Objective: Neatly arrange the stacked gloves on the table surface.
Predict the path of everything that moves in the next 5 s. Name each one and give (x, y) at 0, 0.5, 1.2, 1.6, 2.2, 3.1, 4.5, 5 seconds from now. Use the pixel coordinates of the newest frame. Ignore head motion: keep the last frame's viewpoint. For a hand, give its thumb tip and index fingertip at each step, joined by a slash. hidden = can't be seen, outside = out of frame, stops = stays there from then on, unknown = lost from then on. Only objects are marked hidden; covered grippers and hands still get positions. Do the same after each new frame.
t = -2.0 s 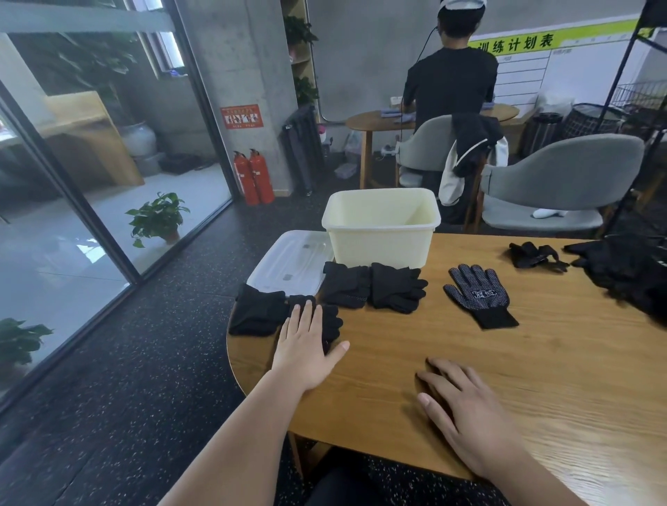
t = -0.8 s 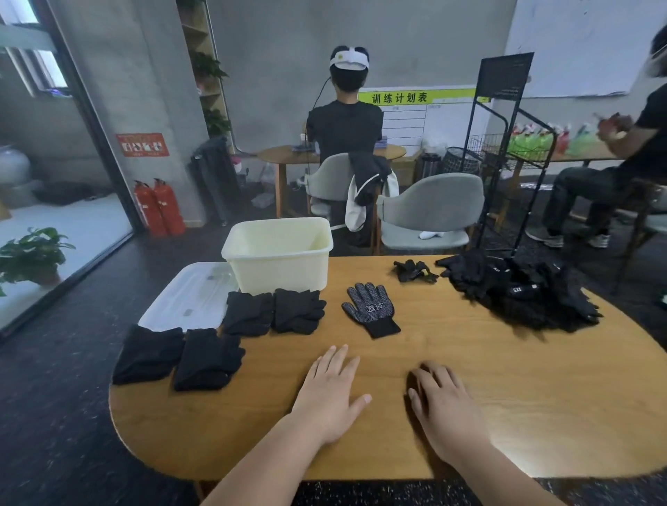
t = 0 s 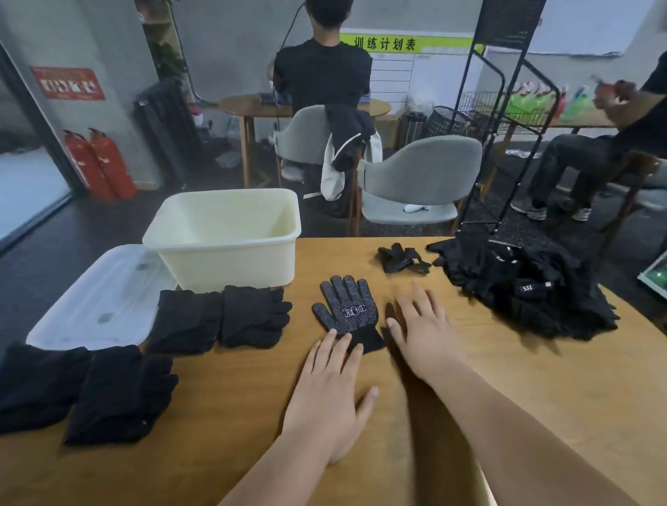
black knit glove with grip dots: (351, 311) (351, 311) (353, 326) (341, 381) (334, 411) stops
black knit glove with grip dots: (401, 260) (407, 261) (429, 327) (429, 372) (424, 300) (405, 383) (421, 397) (422, 393)
left hand: (378, 381)/(361, 337) (376, 379)/(361, 337) (367, 387)/(356, 357) (343, 453)/(339, 420) (336, 470)/(334, 427) (352, 474)/(345, 410) (344, 485)/(339, 446) (336, 475)/(332, 443)
right hand: (392, 317)/(398, 295) (390, 291)/(406, 277) (420, 369)/(423, 343) (403, 426)/(409, 403) (477, 298)/(472, 291) (373, 441)/(389, 386) (436, 454)/(460, 443) (446, 454)/(464, 452)

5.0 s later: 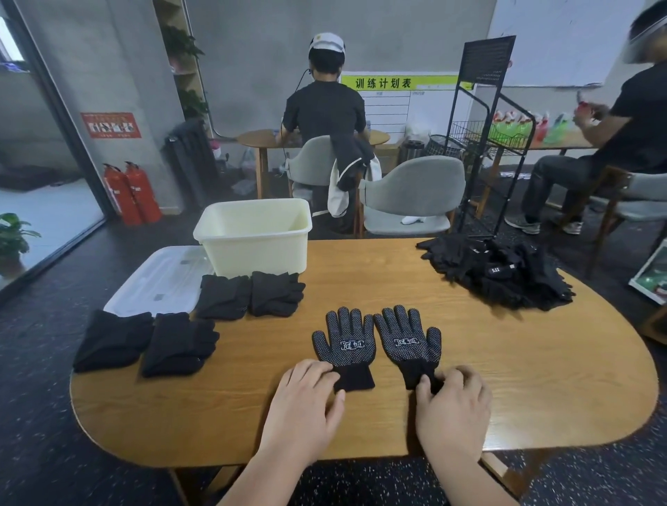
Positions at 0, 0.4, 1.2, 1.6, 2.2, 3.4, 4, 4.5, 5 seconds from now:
black knit glove with grip dots: (407, 342) (413, 346) (380, 333) (354, 320) (350, 330) (348, 336) (345, 335) (350, 354) (357, 368)
right hand: (426, 386)/(440, 384) (439, 369)/(443, 365) (391, 285)/(377, 265) (364, 352)/(345, 345) (363, 347)/(356, 342) (355, 360)/(345, 346) (327, 332)/(337, 308) (333, 354)/(346, 323) (366, 384)/(366, 352)

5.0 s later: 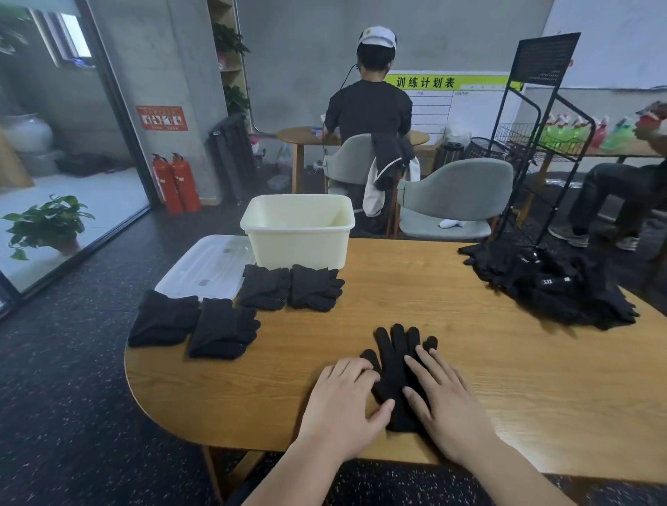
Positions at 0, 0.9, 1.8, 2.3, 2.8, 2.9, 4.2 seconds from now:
black knit glove with grip dots: hidden hidden (402, 363) (394, 377) (395, 373) (396, 373) (369, 380)
black knit glove with grip dots: (398, 370) (396, 359) (401, 359) (393, 373) (394, 368) (395, 369) (369, 376)
left hand: (392, 396)/(380, 373) (389, 395)/(382, 363) (393, 401)/(391, 372) (369, 384)/(375, 370) (372, 383)/(379, 369) (372, 384)/(378, 376) (354, 375)/(351, 371)
right hand: (408, 388)/(407, 355) (409, 397)/(407, 380) (420, 393)/(415, 383) (410, 406)/(410, 386) (412, 377)/(415, 370) (414, 379)/(421, 366) (413, 376)/(406, 359)

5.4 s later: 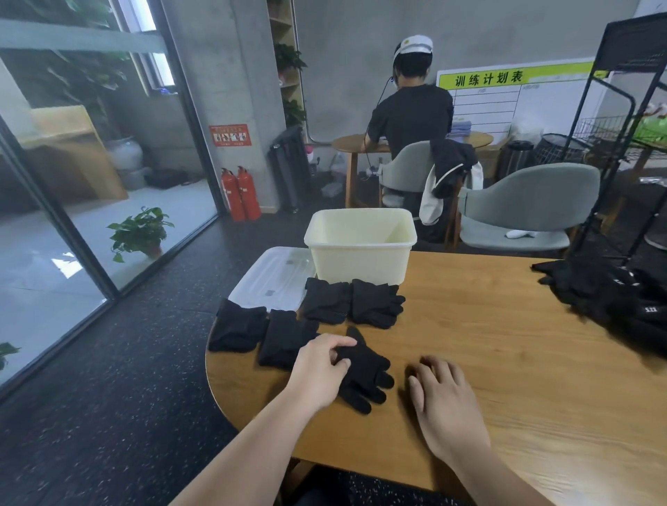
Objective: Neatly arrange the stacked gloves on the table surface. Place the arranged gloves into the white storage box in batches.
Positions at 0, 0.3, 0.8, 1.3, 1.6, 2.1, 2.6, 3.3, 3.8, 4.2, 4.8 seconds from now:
black knit glove with grip dots: (361, 372) (387, 296) (379, 298) hidden hidden hidden hidden hidden hidden hidden hidden
black knit glove with grip dots: (361, 369) (386, 295) (378, 296) stops
pile of black fingerless gloves: (615, 302) (615, 302) (615, 302) (615, 302) (615, 302) (615, 302) (615, 302) (634, 306) (559, 302) (514, 301) (521, 296)
left hand: (345, 357)/(355, 337) (375, 291)/(383, 272) (361, 296)/(360, 277) (398, 318)/(382, 286) (406, 333)/(394, 297) (475, 390)/(463, 346) (544, 373)/(528, 334) (553, 362)/(529, 319) (550, 356)/(523, 314) (521, 340)/(502, 304) (505, 334)/(497, 311)
right hand: (415, 378)/(413, 368) (414, 376)/(410, 368) (409, 382)/(414, 373) (413, 379)/(410, 368) (425, 374)/(418, 365) (519, 396)/(516, 382) (623, 334)/(650, 307) (585, 290)/(613, 280) (528, 304)/(539, 284) (490, 309)/(498, 282) (531, 336)/(536, 311)

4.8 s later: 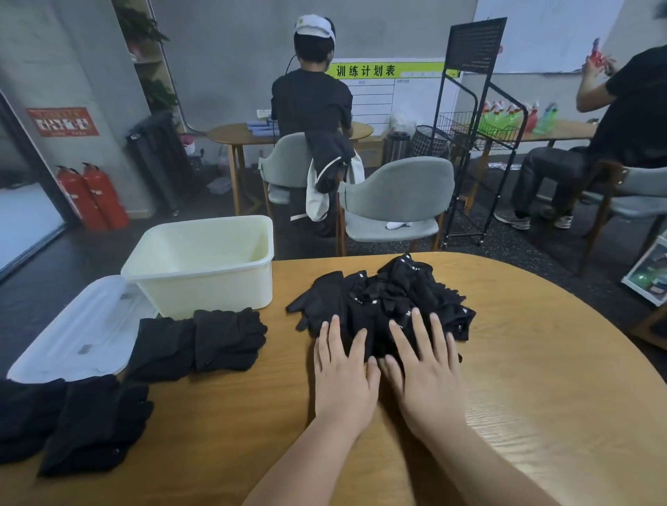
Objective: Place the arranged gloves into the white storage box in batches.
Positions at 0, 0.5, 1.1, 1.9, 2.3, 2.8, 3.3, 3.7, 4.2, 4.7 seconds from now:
pile of black fingerless gloves: (386, 305) (403, 316) stops
black fingerless glove: (325, 299) (321, 302) (312, 417) (293, 455) (286, 459) (261, 467) (247, 455) (247, 456) (245, 457) (253, 473)
black fingerless glove: hidden (362, 333) (362, 333) (362, 333) (362, 333) (362, 333) (362, 333) (378, 359) (387, 374) (391, 394)
left hand: (369, 355)/(362, 328) (352, 342)/(332, 315) (329, 502)/(329, 440) (302, 494)/(297, 451) (288, 483)/(268, 431) (295, 494)/(294, 440) (294, 487)/(290, 435) (291, 486)/(288, 441) (288, 482)/(277, 429) (290, 486)/(284, 442)
right hand: (392, 355)/(397, 323) (393, 376)/(404, 348) (382, 438)/(363, 388) (353, 492)/(340, 445) (349, 503)/(337, 465) (348, 495)/(341, 445) (343, 459)/(352, 402) (374, 443)/(393, 432) (360, 446)/(374, 427) (333, 475)/(357, 439)

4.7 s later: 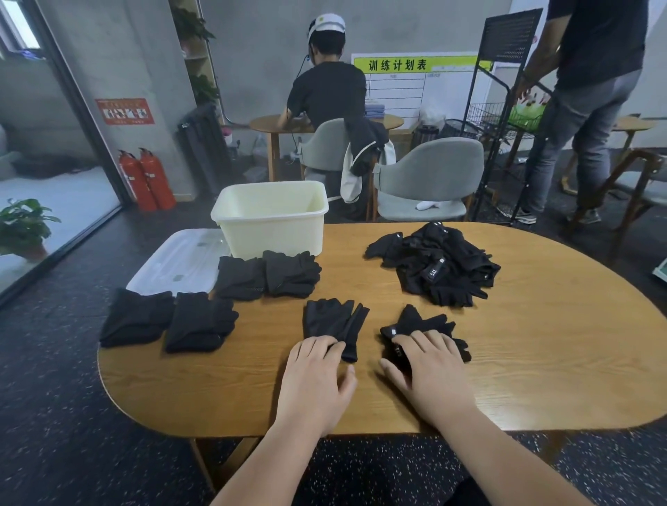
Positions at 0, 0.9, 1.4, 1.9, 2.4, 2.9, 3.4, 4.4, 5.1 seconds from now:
black fingerless glove: (422, 333) (385, 330) (397, 329) (462, 334) (564, 326) stops
black fingerless glove: (446, 281) (446, 281) (446, 281) (446, 281) (446, 281) (449, 288) (436, 329) (437, 299) (498, 323)
left hand: (350, 361)/(342, 340) (346, 361)/(340, 340) (351, 363)/(344, 336) (364, 367)/(359, 340) (375, 364)/(365, 330) (376, 363)/(366, 331) (372, 364)/(364, 339) stops
right hand: (382, 359)/(399, 343) (424, 344)/(430, 343) (411, 366)/(418, 359) (445, 360)/(446, 357) (466, 327)/(473, 304) (442, 321)/(445, 311) (427, 340)/(444, 321) (456, 281)/(455, 275) (491, 340)/(499, 346)

